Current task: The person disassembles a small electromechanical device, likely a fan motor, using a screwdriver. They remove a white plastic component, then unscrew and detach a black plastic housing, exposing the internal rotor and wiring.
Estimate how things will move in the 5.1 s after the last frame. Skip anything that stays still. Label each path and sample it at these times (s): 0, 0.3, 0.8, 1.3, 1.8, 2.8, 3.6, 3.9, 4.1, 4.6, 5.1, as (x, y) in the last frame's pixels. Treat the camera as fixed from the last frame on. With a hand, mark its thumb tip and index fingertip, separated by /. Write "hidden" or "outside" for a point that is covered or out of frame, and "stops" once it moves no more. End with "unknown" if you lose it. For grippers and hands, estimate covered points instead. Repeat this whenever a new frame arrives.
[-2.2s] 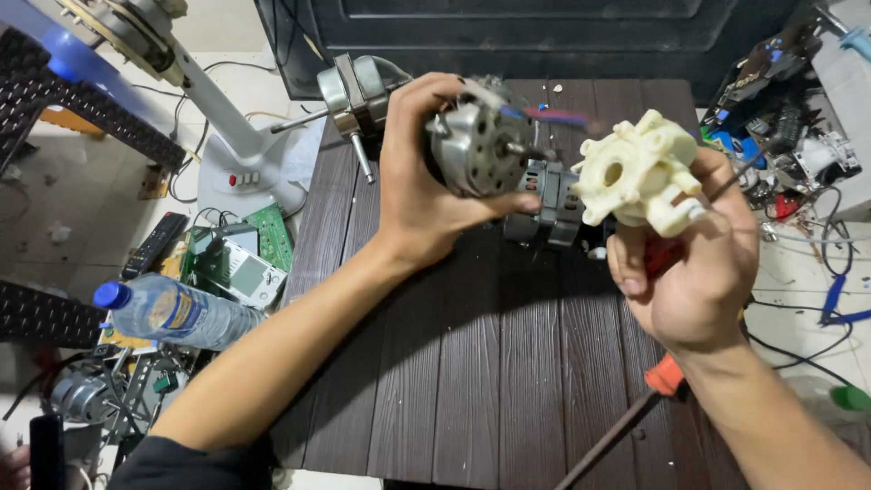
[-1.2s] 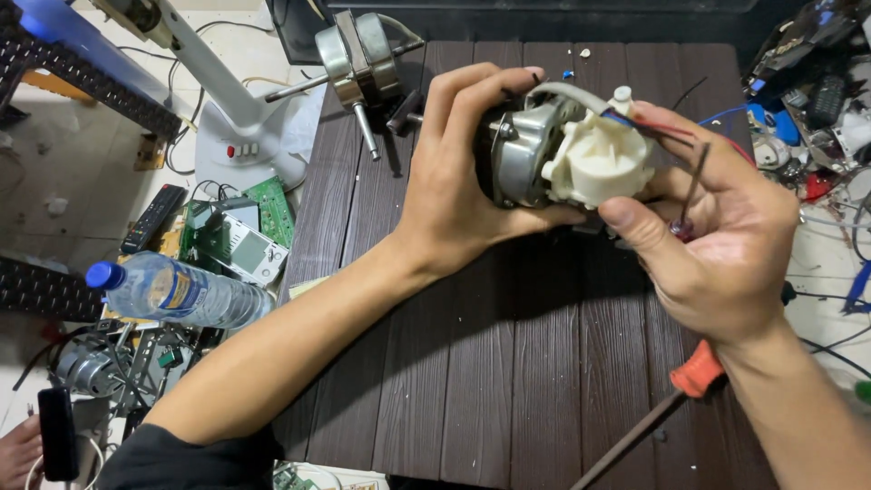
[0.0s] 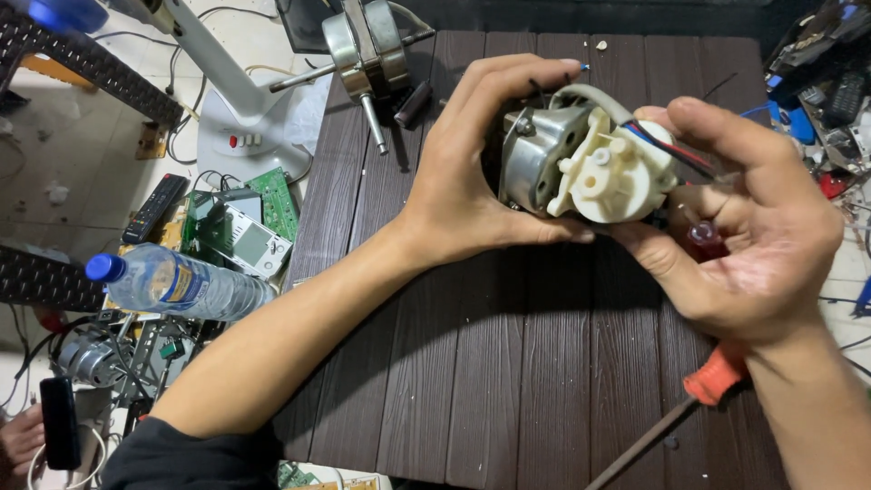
steel fan motor with grey wire sleeve: (536, 159) (536, 153) (534, 156) (493, 135) (466, 106) (499, 133) (506, 141) (506, 136) (510, 138) (505, 121) (507, 124)
white plastic gearbox: (612, 171) (617, 164) (615, 167) (566, 142) (533, 101) (576, 143) (590, 159) (595, 147) (602, 149) (593, 125) (592, 128)
small screwdriver with translucent red handle: (704, 235) (694, 235) (707, 230) (718, 182) (653, 155) (659, 182) (663, 196) (667, 186) (669, 187) (658, 187) (642, 155)
left hand: (593, 241)/(560, 75) (588, 253)/(557, 58) (563, 281)/(557, 33) (527, 190)/(557, 58) (515, 148)/(494, 21) (537, 225)/(530, 47) (551, 238)/(542, 55) (546, 243)/(536, 45) (555, 251)/(546, 50) (563, 230)/(515, 32) (567, 220)/(508, 36)
right hand: (613, 224)/(686, 109) (614, 211)/(680, 115) (612, 227)/(694, 123) (655, 182)/(656, 109) (539, 156)/(593, 64) (570, 210)/(626, 94) (577, 220)/(653, 115) (582, 200)/(644, 100) (594, 204)/(654, 99) (581, 171)/(650, 121) (583, 160)/(623, 126)

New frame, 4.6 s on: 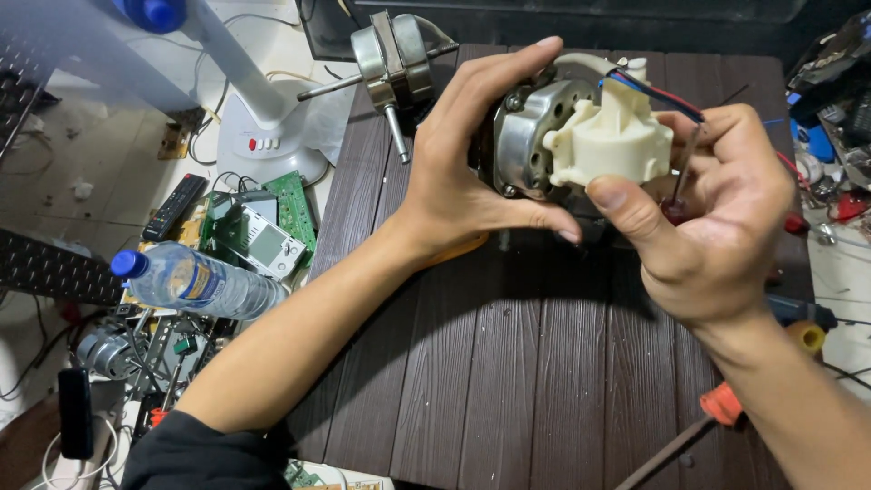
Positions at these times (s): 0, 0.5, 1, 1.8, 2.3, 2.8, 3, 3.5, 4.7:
steel fan motor with grey wire sleeve: (528, 136) (529, 139) (529, 145) (510, 130) (505, 148) (506, 153) (511, 147) (523, 155) (505, 139)
white plastic gearbox: (612, 142) (612, 144) (618, 144) (584, 135) (538, 197) (569, 202) (575, 194) (590, 185) (547, 182)
small screwdriver with translucent red handle: (676, 204) (661, 172) hidden hidden (641, 235) (653, 263) (651, 258) (628, 245) (708, 224)
left hand: (581, 243)/(541, 51) (585, 234)/(534, 55) (583, 217)/(532, 71) (511, 233)/(526, 37) (476, 136)/(549, 88) (492, 130)/(546, 82) (470, 142)/(524, 69) (504, 203)/(531, 97) (540, 211)/(521, 82)
right hand: (600, 186)/(669, 139) (603, 175)/(642, 143) (614, 159)/(610, 170) (650, 176)/(614, 198) (535, 260)/(627, 143) (532, 262)/(601, 155) (533, 261)/(632, 168) (540, 236)/(630, 187) (600, 240)/(600, 167)

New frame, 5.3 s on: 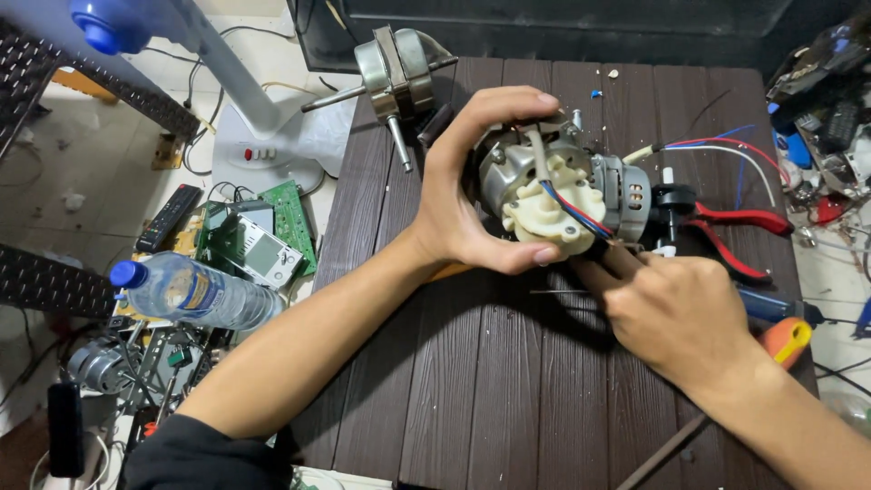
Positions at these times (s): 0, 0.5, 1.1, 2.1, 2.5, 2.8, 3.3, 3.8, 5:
steel fan motor with grey wire sleeve: (517, 166) (530, 190) (537, 177) (531, 143) (527, 142) (527, 149) (529, 145) (528, 145) (496, 122)
white plastic gearbox: (555, 215) (571, 222) (581, 213) (568, 179) (562, 176) (562, 181) (567, 178) (566, 178) (546, 134)
small screwdriver with translucent red handle: (565, 291) (802, 272) (676, 192) (651, 165) (638, 168) (641, 170) (647, 162) (651, 163) (648, 124)
left hand: (553, 247)/(543, 109) (572, 275)/(540, 160) (591, 267)/(544, 155) (583, 224)/(533, 121) (581, 216)/(524, 118) (585, 218)/(528, 124) (590, 219)/(529, 121) (589, 217)/(531, 123) (566, 170)/(486, 92)
right hand: (610, 280)/(570, 254) (711, 235)/(708, 225) (592, 183)/(600, 169) (571, 138)/(593, 137) (586, 127)/(586, 134) (581, 140)/(598, 134) (575, 127)/(593, 142) (578, 135)/(590, 131) (674, 134)/(663, 108)

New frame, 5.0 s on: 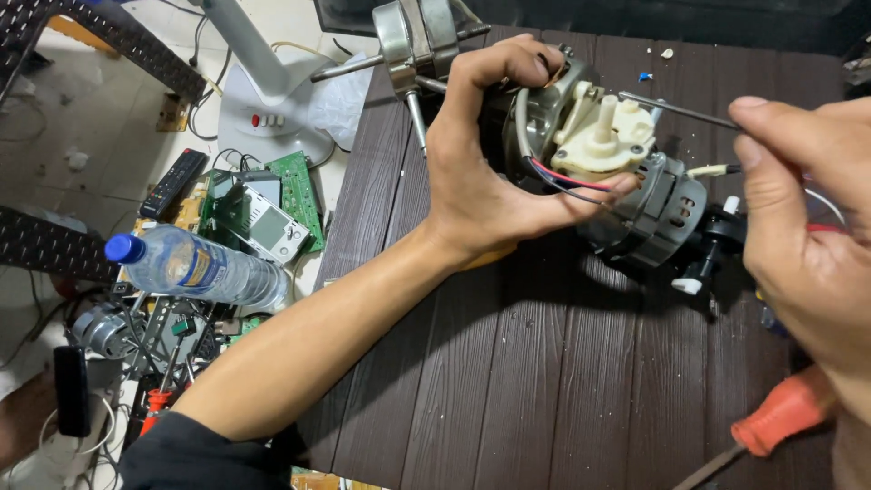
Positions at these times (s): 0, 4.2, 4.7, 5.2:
small screwdriver with translucent red handle: (721, 122) (800, 117) (789, 123) (770, 133)
right hand: (753, 137)/(744, 105) (858, 182)/(838, 155) unknown

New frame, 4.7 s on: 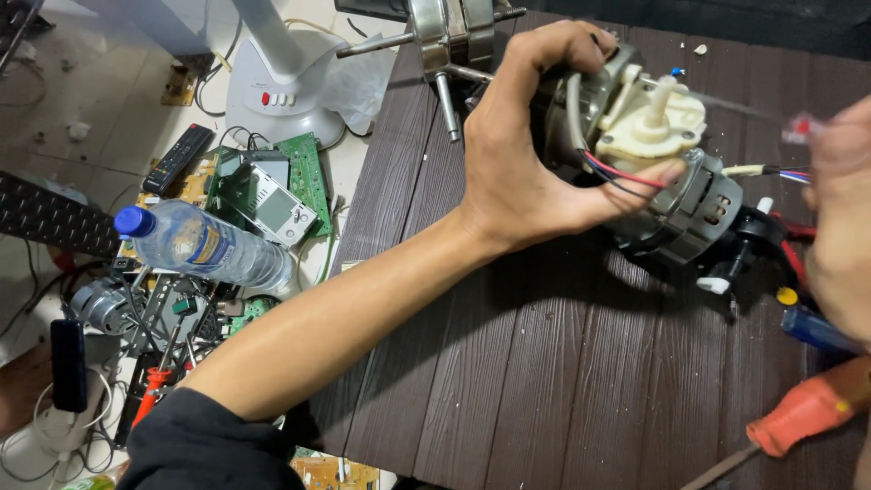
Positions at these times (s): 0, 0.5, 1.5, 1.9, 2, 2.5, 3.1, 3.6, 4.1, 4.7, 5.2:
steel fan motor with grey wire sleeve: (588, 106) (585, 106) (590, 138) (592, 133) (592, 134) (606, 145) (577, 102) (571, 18) (684, 10) (682, 15) (785, 28)
white plastic gearbox: (653, 122) (651, 120) (660, 158) (663, 152) (662, 154) (666, 172) (647, 110) (686, 43) (725, 45) (693, 61) (823, 50)
small screwdriver with translucent red handle: (818, 124) (808, 131) (802, 176) (756, 152) (729, 146) (718, 164) (857, 90) (773, 182) (701, 262) (698, 258) (685, 259)
silver fan motor with black gearbox: (691, 215) (691, 215) (691, 215) (691, 215) (691, 215) (691, 215) (691, 215) (721, 199) (753, 212) (751, 208) (765, 207)
left hand: (673, 165)/(587, 63) (676, 165)/(592, 60) (682, 200)/(649, 99) (683, 196)/(655, 85) (681, 198)/(651, 88) (688, 219)/(666, 109) (663, 154)/(616, 49) (695, 73)/outside (762, 37)/(726, 70) (725, 70)/outside outside/(811, 43)

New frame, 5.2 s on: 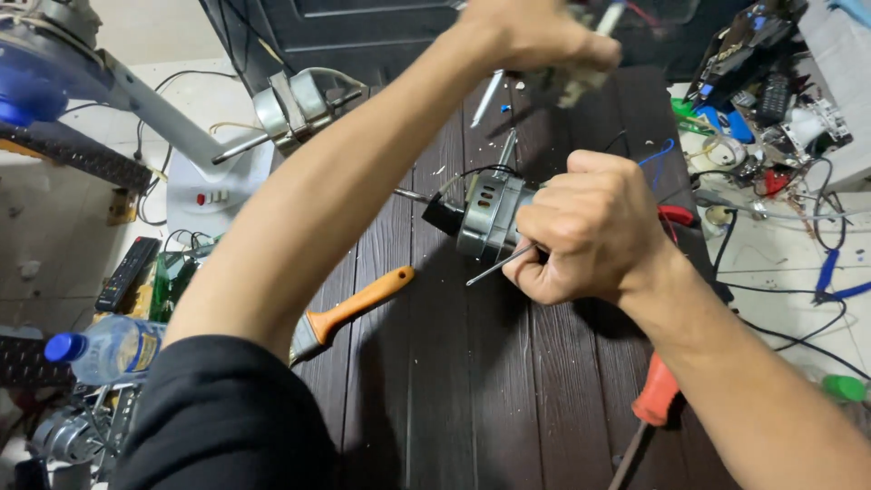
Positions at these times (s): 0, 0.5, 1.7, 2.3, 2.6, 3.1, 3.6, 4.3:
steel fan motor with grey wire sleeve: (551, 61) (644, 86) (614, 74) stops
white plastic gearbox: (585, 71) (641, 132) (648, 111) stops
small screwdriver with translucent red handle: (506, 263) (506, 261) (543, 223) (369, 354) (411, 390) (650, 369) (629, 251) (593, 262)
silver fan motor with black gearbox: (495, 215) (497, 215) (481, 227) (502, 250) (495, 250) (464, 245) (428, 228) (416, 200)
paintbrush with orange handle: (333, 318) (333, 318) (333, 318) (330, 315) (370, 368) (535, 363) (527, 358) (527, 358)
left hand: (613, 61)/(574, 67) (669, 129)/(687, 58) (525, 164)/(501, 195) (565, 188)/(524, 205) (559, 212)/(555, 191) (506, 290)/(526, 181) (491, 273)/(513, 178) (469, 241)/(491, 168)
right hand: (537, 243)/(557, 251) (532, 253)/(556, 243) (544, 203)/(569, 230) (382, 324)/(360, 277) (457, 351)/(437, 351) (604, 339)/(602, 320) (595, 246)/(585, 227) (559, 246)/(559, 235)

